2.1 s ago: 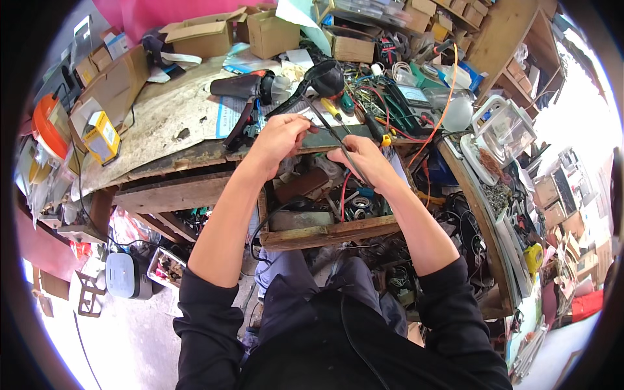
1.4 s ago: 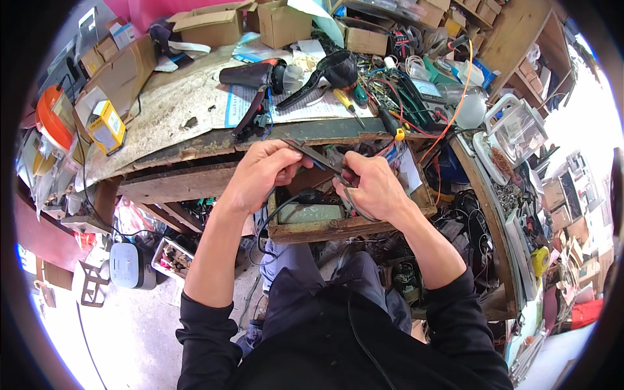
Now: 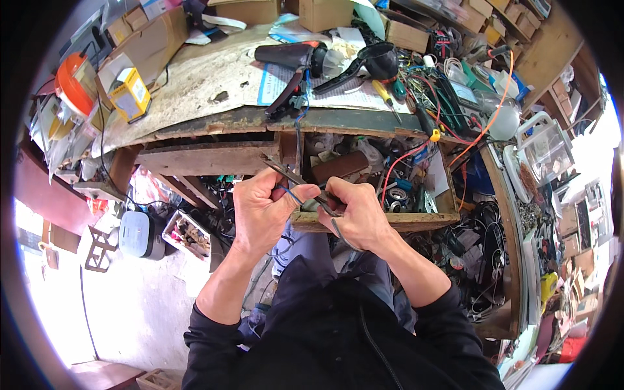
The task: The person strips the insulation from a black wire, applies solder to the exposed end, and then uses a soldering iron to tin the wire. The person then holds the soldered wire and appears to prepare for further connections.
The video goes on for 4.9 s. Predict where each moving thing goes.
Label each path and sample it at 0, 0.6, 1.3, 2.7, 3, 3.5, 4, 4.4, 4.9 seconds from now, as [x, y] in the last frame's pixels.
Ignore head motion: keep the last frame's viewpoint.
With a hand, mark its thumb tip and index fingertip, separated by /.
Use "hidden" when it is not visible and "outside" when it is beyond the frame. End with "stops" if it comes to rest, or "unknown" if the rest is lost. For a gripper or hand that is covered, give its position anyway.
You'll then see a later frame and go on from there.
large metal scissors: [314, 196] [292, 196] [291, 205] [310, 189] [361, 183] [446, 86] hidden hidden hidden
black power cord with plug: [290, 200] [278, 218] [272, 221] [286, 206] [282, 213] [292, 205] [295, 202] [300, 200] [296, 205]
left hand: [316, 188]/[302, 185] [270, 189]/[245, 205] [237, 188]/[246, 185] [286, 199]/[255, 231] [286, 200]/[250, 225] [267, 209]/[260, 194] [269, 218]/[275, 205] [290, 194]/[293, 182] [332, 183]/[329, 179]
right hand: [321, 213]/[336, 204] [295, 220]/[310, 212] [286, 227]/[304, 219] [304, 217]/[317, 213] [340, 186]/[350, 185] [437, 91]/[451, 106] [437, 79]/[449, 78] [398, 191]/[379, 175] [376, 198]/[369, 191]

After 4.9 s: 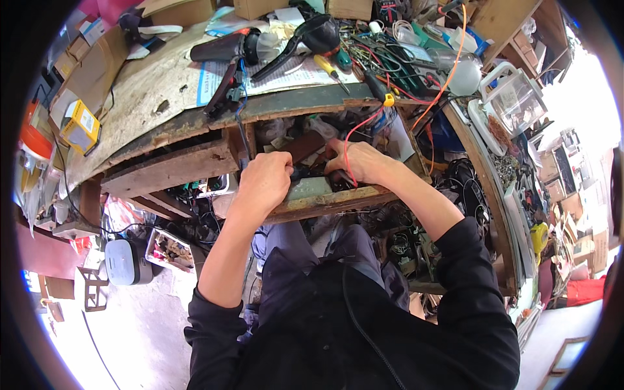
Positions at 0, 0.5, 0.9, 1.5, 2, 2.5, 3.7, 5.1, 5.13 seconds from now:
black power cord with plug: [256, 200] [250, 213] [250, 196] [282, 158] [281, 163] [275, 159] [276, 146] [286, 145] [286, 146]
test probe with red lead: [353, 180] [326, 173] [346, 136] [326, 140] [332, 146] [313, 148] [339, 136] [355, 132] [356, 132]
grey test probe with black lead: hidden hidden [340, 167] [320, 149] [315, 151] [302, 151] [325, 168] [319, 166] [319, 166]
left hand: [288, 170]/[284, 166] [284, 159]/[286, 161] [257, 147]/[261, 149] [280, 135]/[283, 138] [290, 133]/[294, 135] [283, 133]/[286, 131] [292, 144]/[293, 136] stops
right hand: [339, 176]/[331, 170] [341, 165]/[337, 164] [339, 150]/[347, 141] [315, 158]/[324, 155] [314, 162]/[334, 167] [307, 165]/[321, 165] [328, 138]/[312, 141] [350, 136]/[334, 134] [350, 136]/[333, 135]

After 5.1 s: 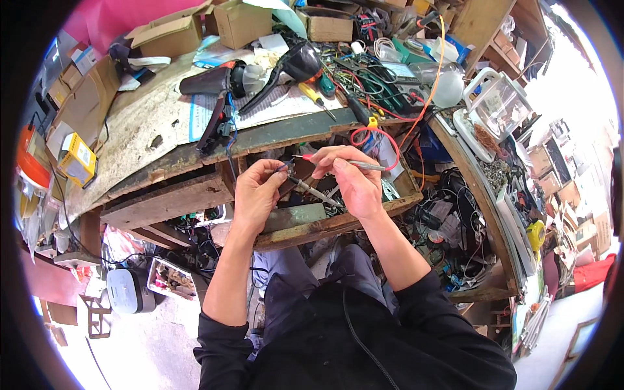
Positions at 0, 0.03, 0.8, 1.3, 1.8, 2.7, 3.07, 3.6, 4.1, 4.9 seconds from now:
black power cord with plug: [280, 174] [280, 174] [280, 172] [280, 170] [276, 175] [279, 179] [277, 180] [274, 182] [274, 179] [294, 181]
test probe with red lead: [343, 163] [343, 163] [345, 165] [334, 193] [334, 193] [343, 184] [330, 188] [330, 193] [342, 189] [356, 180]
grey test probe with black lead: [313, 191] [313, 191] [313, 190] [302, 179] [303, 180] [306, 184] hidden hidden hidden [345, 186]
left hand: [285, 174]/[284, 167] [285, 174]/[285, 168] [283, 172]/[283, 167] [285, 172]/[282, 164] [291, 180]/[283, 167] [292, 183]/[285, 174] [292, 184]/[286, 174] [292, 182]/[285, 174] [291, 183]/[285, 174] [306, 189]/[301, 177]
right hand: [341, 162]/[325, 161] [341, 162]/[324, 162] [339, 164]/[324, 163] [308, 188]/[308, 177] [312, 188]/[312, 177] [335, 178]/[323, 186] [315, 183]/[306, 185] [312, 188]/[302, 189] [328, 183]/[319, 188] [362, 184]/[366, 172]

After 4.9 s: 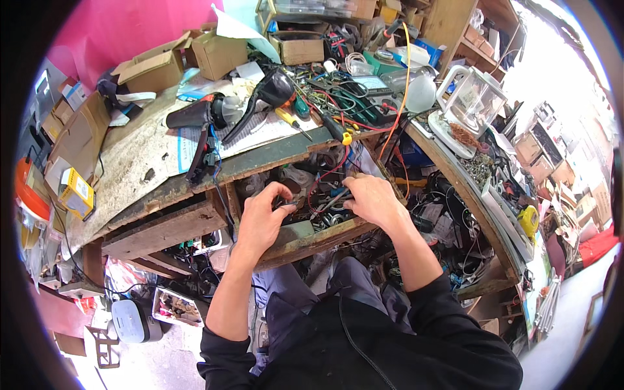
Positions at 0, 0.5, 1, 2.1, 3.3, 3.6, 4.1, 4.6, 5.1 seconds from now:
black power cord with plug: [279, 203] [287, 196] [253, 236] [237, 224] [237, 242] [235, 236] stops
test probe with red lead: [339, 195] hidden hidden [315, 204] [315, 204] [315, 204] hidden hidden hidden
small round flux tin: hidden hidden hidden hidden [394, 50] [325, 74] [275, 194] [265, 201] [261, 203]
round tin lid with blue label: hidden hidden hidden hidden hidden [324, 72] [277, 192] [268, 198] [264, 201]
left hand: [291, 209]/[285, 199] [300, 201]/[287, 178] [246, 197]/[252, 184] [304, 222]/[298, 222] [311, 224]/[306, 225] [299, 214]/[291, 203] [251, 187]/[276, 189] [253, 192]/[268, 210] [245, 190]/[267, 210]
right hand: [345, 199]/[349, 186] [299, 210]/[297, 188] [306, 202]/[299, 190] [357, 100]/[354, 95] [382, 46]/[394, 49] [318, 78]/[327, 58] [272, 216]/[266, 164] [264, 202]/[271, 191] [255, 210]/[264, 189]

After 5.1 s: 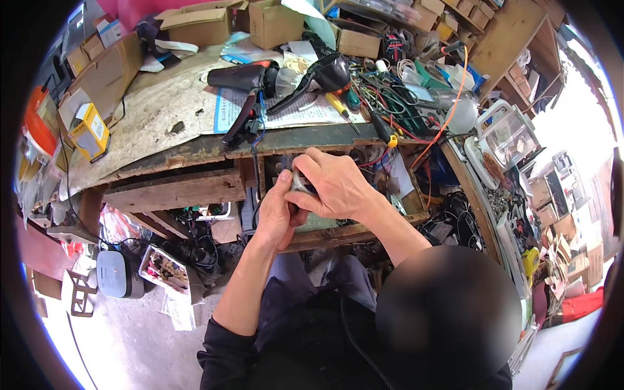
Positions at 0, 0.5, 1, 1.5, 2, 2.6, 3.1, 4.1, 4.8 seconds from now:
black power cord with plug: [259, 210] [258, 209] [261, 206] [262, 205] [257, 208] [256, 203] [281, 185] [300, 198] [301, 206]
small round flux tin: [297, 183] [298, 191] [303, 189] [298, 184] [303, 182] [300, 183] [307, 122] stops
round tin lid with blue label: [302, 182] [302, 189] [309, 189] [302, 182] [315, 153] [331, 119] stops
left hand: [282, 167]/[300, 192] [285, 171]/[304, 195] [284, 173]/[306, 188] [285, 174]/[304, 188] [279, 172]/[310, 172] [274, 174]/[308, 182] [278, 168]/[289, 167] [309, 197]/[314, 196] [317, 210]/[316, 201]
right hand: [292, 189]/[305, 170] [298, 182]/[302, 174] [290, 201]/[309, 168] [299, 185]/[303, 172] [335, 120]/[329, 115] [315, 184]/[305, 156] [304, 136]/[315, 105] [333, 196]/[332, 190] [325, 204]/[326, 208]

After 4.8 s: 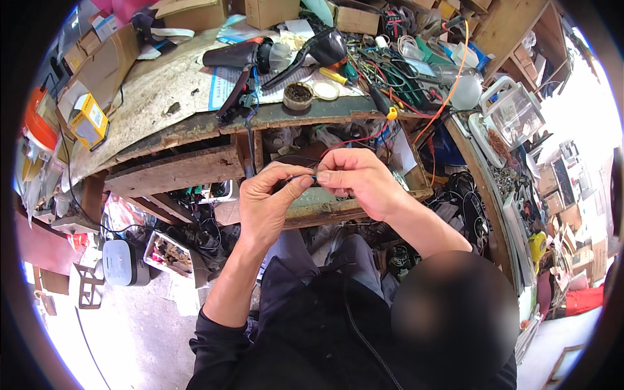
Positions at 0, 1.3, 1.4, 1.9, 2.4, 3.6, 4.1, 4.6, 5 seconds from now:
black power cord with plug: [294, 178] [292, 188] [293, 191] [290, 198] [299, 207] [301, 217] [284, 213] [291, 220] [288, 212]
left hand: [311, 182]/[311, 174] [314, 190]/[315, 191] [318, 187]/[320, 187] [305, 193]/[305, 189] [302, 197]/[307, 211] [302, 214]/[303, 224] [296, 216]/[294, 215] [302, 221]/[297, 219] [292, 210]/[294, 217]
right hand: [319, 176]/[320, 180] [316, 181]/[316, 175] [321, 183]/[316, 177] [325, 186]/[323, 179] [330, 199]/[316, 191] [324, 217]/[315, 208] [317, 195]/[314, 188] [315, 220]/[316, 212] [314, 195]/[316, 190]

